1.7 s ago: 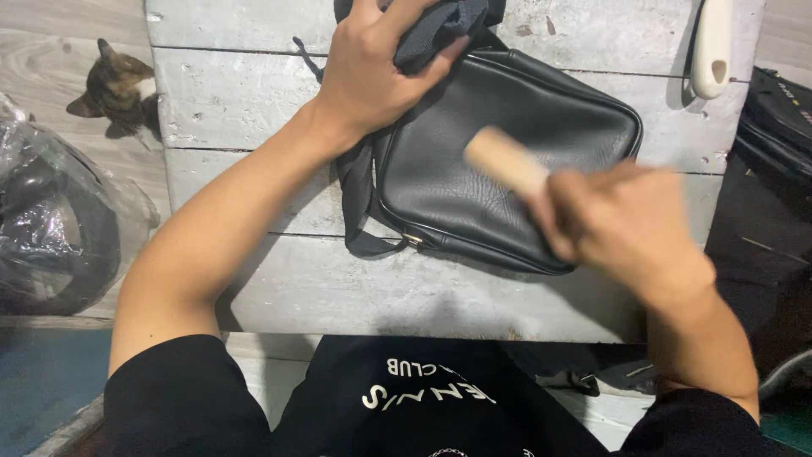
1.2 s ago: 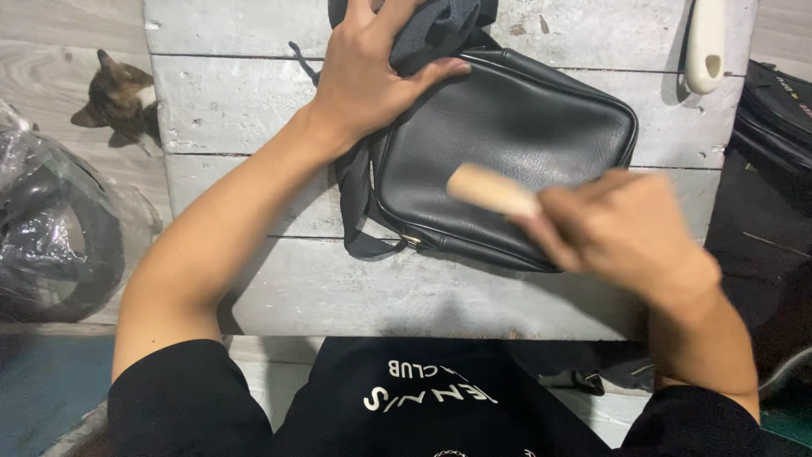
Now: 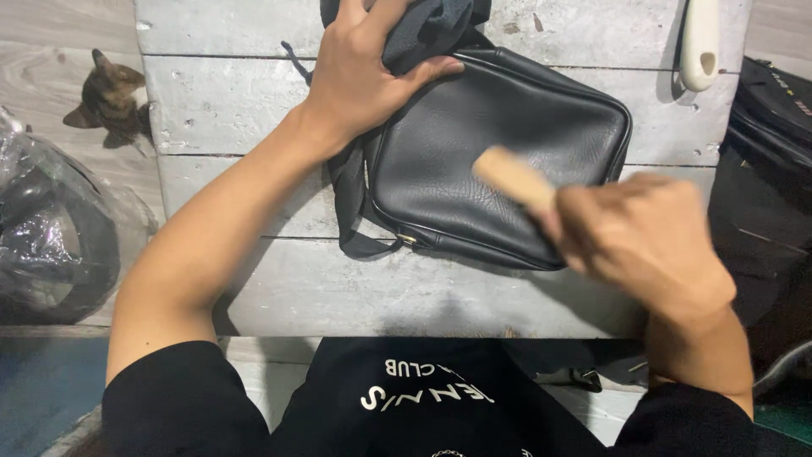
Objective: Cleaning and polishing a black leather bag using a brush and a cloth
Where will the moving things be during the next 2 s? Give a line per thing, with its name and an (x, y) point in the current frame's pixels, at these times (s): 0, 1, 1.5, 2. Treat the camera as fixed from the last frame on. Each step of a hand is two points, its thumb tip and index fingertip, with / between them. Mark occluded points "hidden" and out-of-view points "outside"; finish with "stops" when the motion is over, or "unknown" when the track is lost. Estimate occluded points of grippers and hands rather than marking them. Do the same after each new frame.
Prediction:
wooden-handled brush: (520, 180) (537, 127) (527, 139) (589, 131)
right hand: (538, 210)/(589, 230) (541, 146)/(600, 181) (535, 160)/(587, 188) (598, 153)/(655, 175)

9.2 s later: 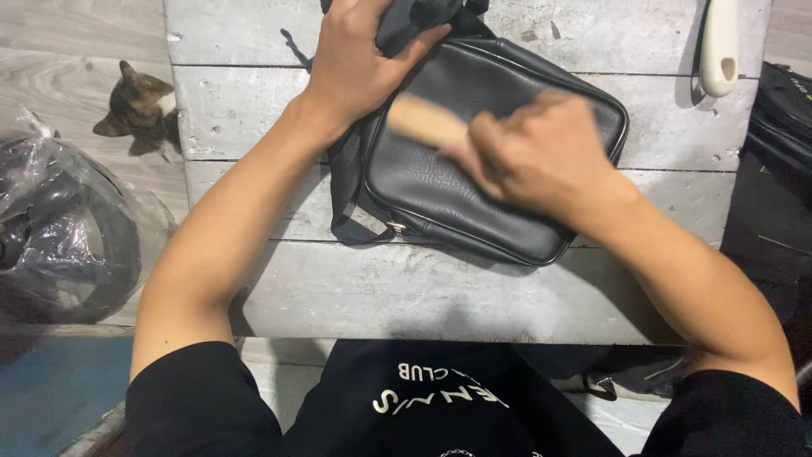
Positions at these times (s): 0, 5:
wooden-handled brush: (435, 126) (524, 102)
left hand: (442, 28)/(415, 3) (434, 14)/(397, 6)
right hand: (439, 152)/(503, 151) (540, 137)/(592, 151)

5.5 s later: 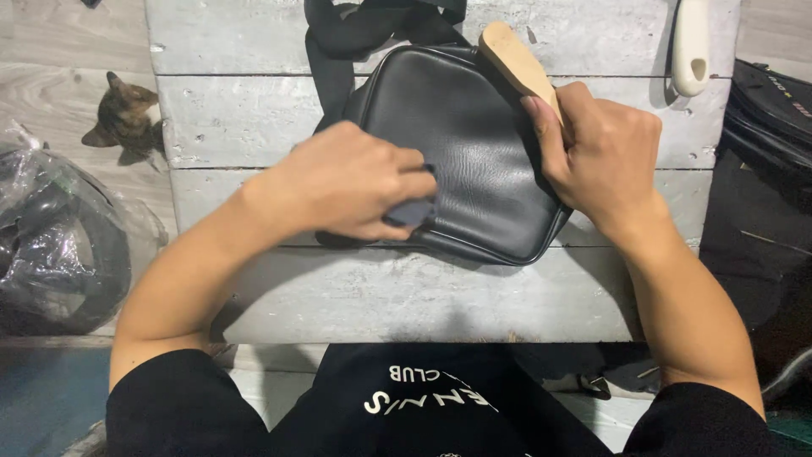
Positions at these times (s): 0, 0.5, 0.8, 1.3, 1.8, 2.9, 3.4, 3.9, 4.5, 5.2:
wooden-handled brush: (523, 70) (523, 67) (493, 123) (464, 221) (480, 192) (446, 230) (491, 194) (557, 135) (491, 235) (529, 153)
dark grey cloth: (410, 207) (412, 204) (413, 86) stops
black leather bag: (454, 155) (454, 156) (465, 156) (468, 155) (468, 157) stops
left hand: (414, 230)/(411, 180) (419, 212)/(406, 182) (422, 97)/(415, 70) (421, 92)/(415, 71) (421, 95)/(415, 72) stops
right hand: (537, 101)/(564, 122) (535, 99)/(566, 119) (514, 151)/(553, 167) (495, 229)/(537, 231) (506, 211)/(550, 217) (477, 237)/(521, 246) (518, 213)/(564, 221) (564, 169)/(618, 199) (523, 249)/(561, 242) (547, 184)/(596, 196)

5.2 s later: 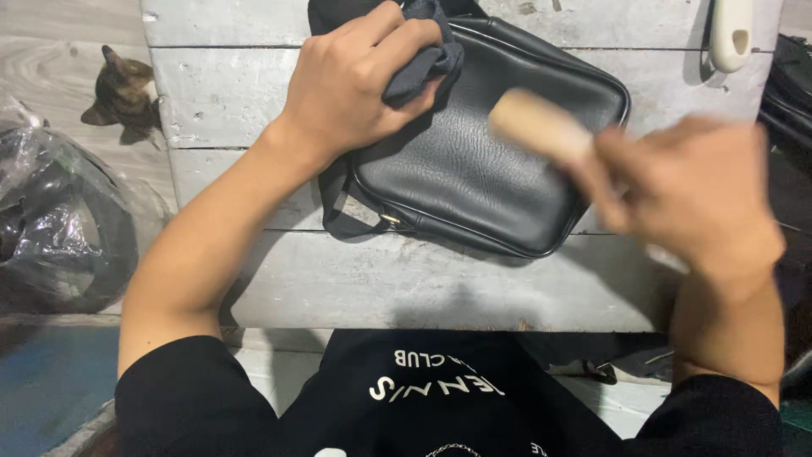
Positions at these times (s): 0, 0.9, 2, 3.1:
wooden-handled brush: (548, 131) (618, 20) (605, 38) (543, 163)
dark grey cloth: (425, 61) (515, 172) (498, 109) (415, 33)
black leather bag: (488, 137) (483, 135) (476, 156) (478, 154)
left hand: (436, 71)/(430, 43) (515, 171)/(529, 166) (489, 119)/(499, 117) (445, 87)/outside
right hand: (566, 165)/(619, 178) (626, 36)/(630, 86) (569, 70)/(624, 82) (562, 192)/(623, 205)

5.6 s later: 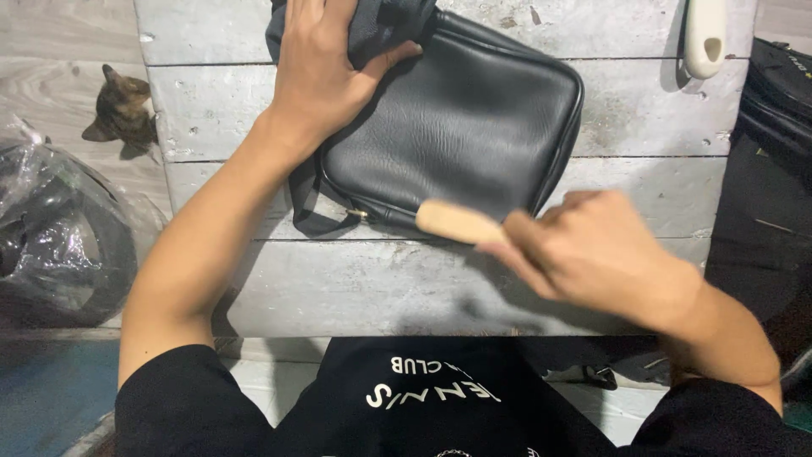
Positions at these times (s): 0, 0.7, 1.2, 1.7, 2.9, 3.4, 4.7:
wooden-handled brush: (466, 223) (410, 201) (428, 163) (466, 197) (480, 236) (474, 166) (447, 224)
dark grey cloth: hidden (402, 28) (407, 33) (420, 39) (417, 26) stops
black leather bag: hidden (476, 175) (470, 181) (471, 179) (476, 160) stops
right hand: (504, 228)/(549, 229) (435, 201)/(485, 198) (445, 187)/(498, 190) (494, 212)/(543, 218) (507, 248)/(562, 248) (487, 192)/(541, 201) (482, 227)/(527, 228)

